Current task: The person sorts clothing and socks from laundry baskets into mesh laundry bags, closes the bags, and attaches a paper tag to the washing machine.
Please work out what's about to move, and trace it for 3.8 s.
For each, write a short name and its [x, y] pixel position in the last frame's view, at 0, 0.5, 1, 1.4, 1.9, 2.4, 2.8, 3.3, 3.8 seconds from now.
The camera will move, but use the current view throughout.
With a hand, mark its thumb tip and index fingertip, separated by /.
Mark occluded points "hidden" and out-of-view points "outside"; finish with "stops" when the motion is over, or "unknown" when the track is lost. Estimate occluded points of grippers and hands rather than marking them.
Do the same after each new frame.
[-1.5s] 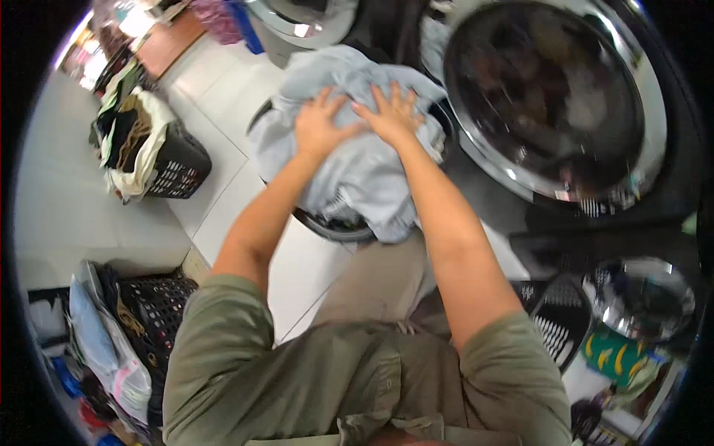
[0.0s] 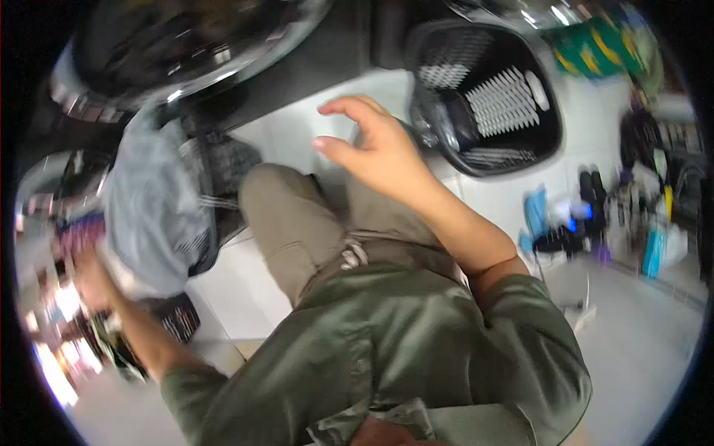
light grey cloth laundry bundle: [151, 206] [152, 195] [116, 187] [78, 230] stops
left hand: [91, 240]/[83, 247] [139, 214]/[140, 221] [104, 192]/[106, 196] unknown
right hand: [320, 149]/[326, 117] [147, 210]/[138, 182] unknown

